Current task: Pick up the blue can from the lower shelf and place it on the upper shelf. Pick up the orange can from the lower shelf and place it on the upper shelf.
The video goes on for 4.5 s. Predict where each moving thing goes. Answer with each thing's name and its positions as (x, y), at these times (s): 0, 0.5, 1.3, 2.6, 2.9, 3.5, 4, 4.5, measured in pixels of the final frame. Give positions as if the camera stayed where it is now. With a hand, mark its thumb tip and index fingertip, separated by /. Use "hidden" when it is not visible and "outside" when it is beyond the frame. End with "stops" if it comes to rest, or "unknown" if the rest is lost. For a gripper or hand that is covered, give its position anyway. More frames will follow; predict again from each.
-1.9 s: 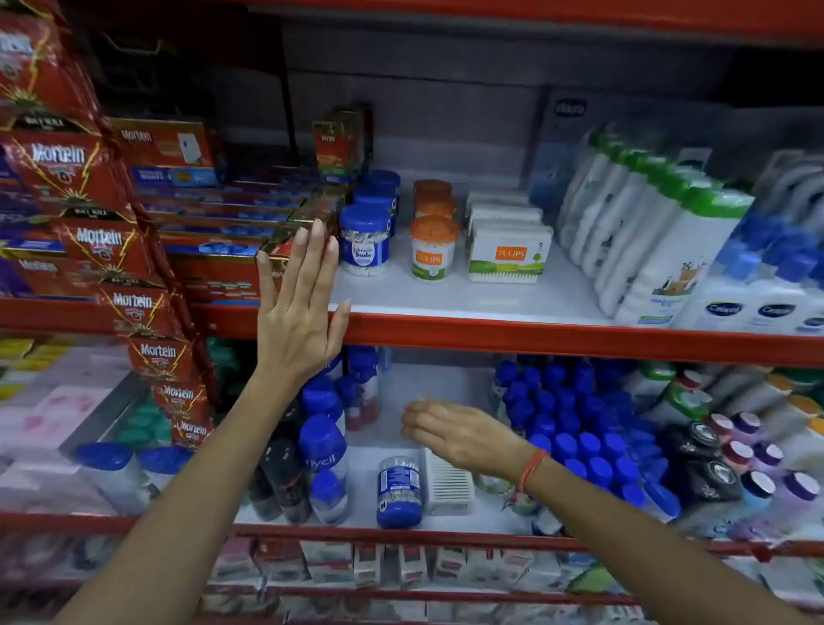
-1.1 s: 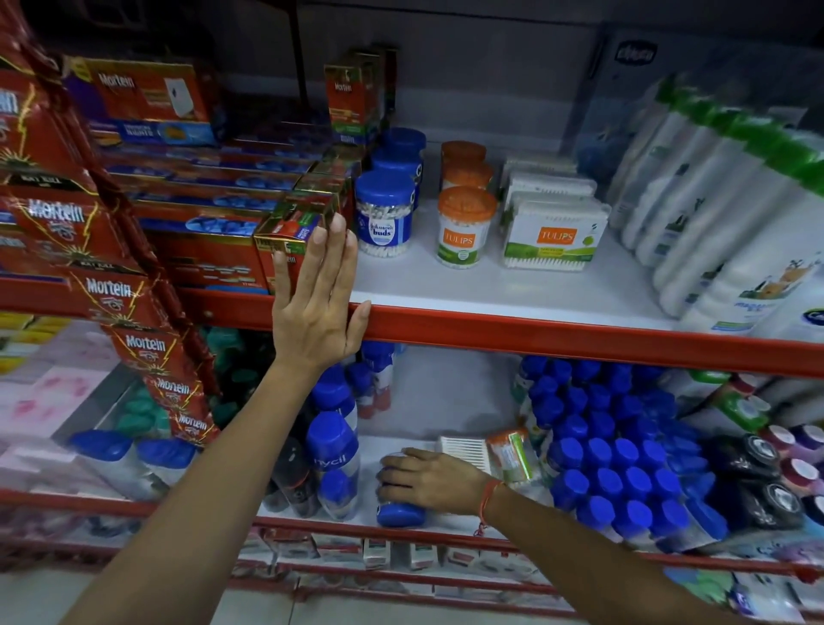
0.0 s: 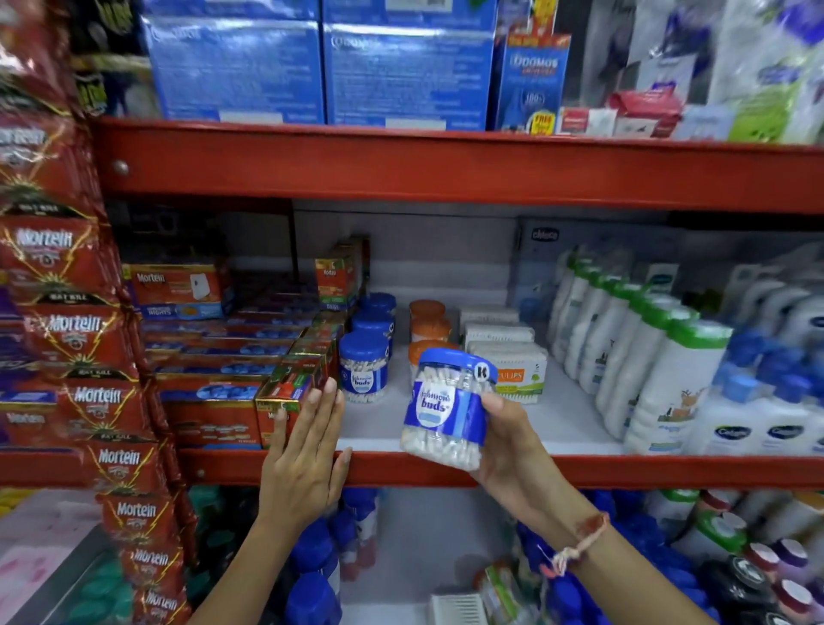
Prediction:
blue-lidded cotton bud can: (448, 408) (390, 392) (374, 402) stops
orange-lidded Tulips can: (501, 594) (501, 594) (501, 594) (446, 526) (439, 526) (452, 408) (440, 393) (442, 407)
white Tulips cotton bud box: (457, 611) (457, 611) (457, 611) (457, 611) (457, 611) (457, 611) (457, 611) outside
right hand: (481, 402)/(430, 384) (381, 404)/(400, 362) (436, 488)/(446, 484) (455, 530)/(442, 530) (451, 533)/(430, 526) (446, 433)/(457, 391) (435, 421)/(450, 380) (450, 606)/(446, 597)

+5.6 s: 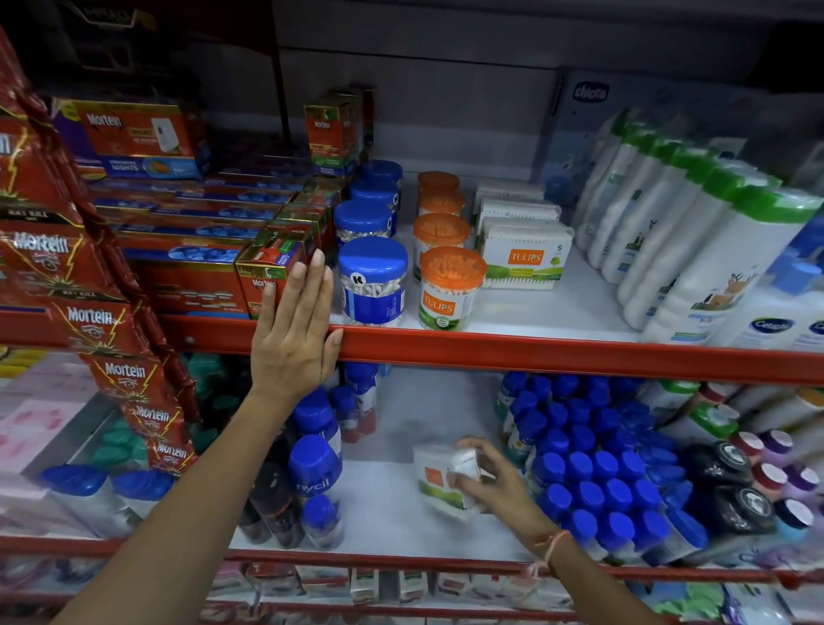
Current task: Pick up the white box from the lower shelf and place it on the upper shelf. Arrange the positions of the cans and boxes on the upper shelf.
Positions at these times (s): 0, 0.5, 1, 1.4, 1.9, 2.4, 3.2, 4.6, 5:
blue-lidded cotton bud can: (373, 281) (373, 281) (373, 281) (373, 281) (373, 281) (373, 281) (373, 281) (358, 285) (356, 281)
white Tulips cotton bud box: (447, 479) (447, 440) (485, 425) (617, 286) (555, 270) (556, 284) (589, 276) stops
right hand: (449, 480)/(455, 450) (477, 424)/(454, 399) (526, 417)/(504, 363) (545, 299)/(593, 263) (506, 275)/(547, 249) (505, 276)/(550, 267) (391, 246)/(398, 217) (324, 272)/(365, 241) (349, 255)/(400, 230)

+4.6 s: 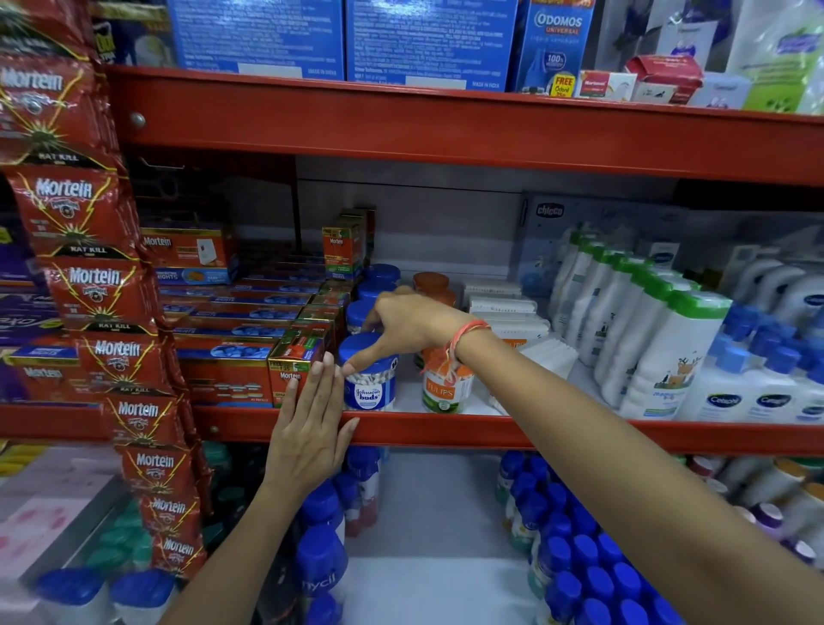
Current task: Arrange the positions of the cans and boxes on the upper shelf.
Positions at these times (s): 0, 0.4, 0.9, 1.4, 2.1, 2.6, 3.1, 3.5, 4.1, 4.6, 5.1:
orange-lidded Tulips can: (447, 380) (447, 380) (449, 379) (446, 378) (480, 384) stops
white Tulips cotton bud box: (543, 365) (543, 365) (543, 365) (543, 365) (557, 378) (599, 374) (649, 368) (652, 369) (629, 386) (604, 385) (605, 391)
left hand: (354, 409)/(334, 361) (352, 411)/(333, 361) (354, 410)/(335, 360) (354, 410)/(336, 359) (462, 338)/(471, 328) (500, 354)/(522, 369) (527, 369)/(552, 350) (544, 365)/(531, 342) (528, 373)/(507, 319) (511, 372)/(490, 350) (505, 374)/(486, 367)
right hand: (342, 367)/(373, 338) (363, 352)/(403, 328) (420, 364)/(445, 341) (421, 369)/(432, 337) (569, 335)/(576, 348) (556, 340)/(564, 348) (549, 337)/(581, 328) (574, 335)/(577, 316) (577, 364)/(547, 333) (559, 375)/(543, 335) (559, 380)/(551, 336)

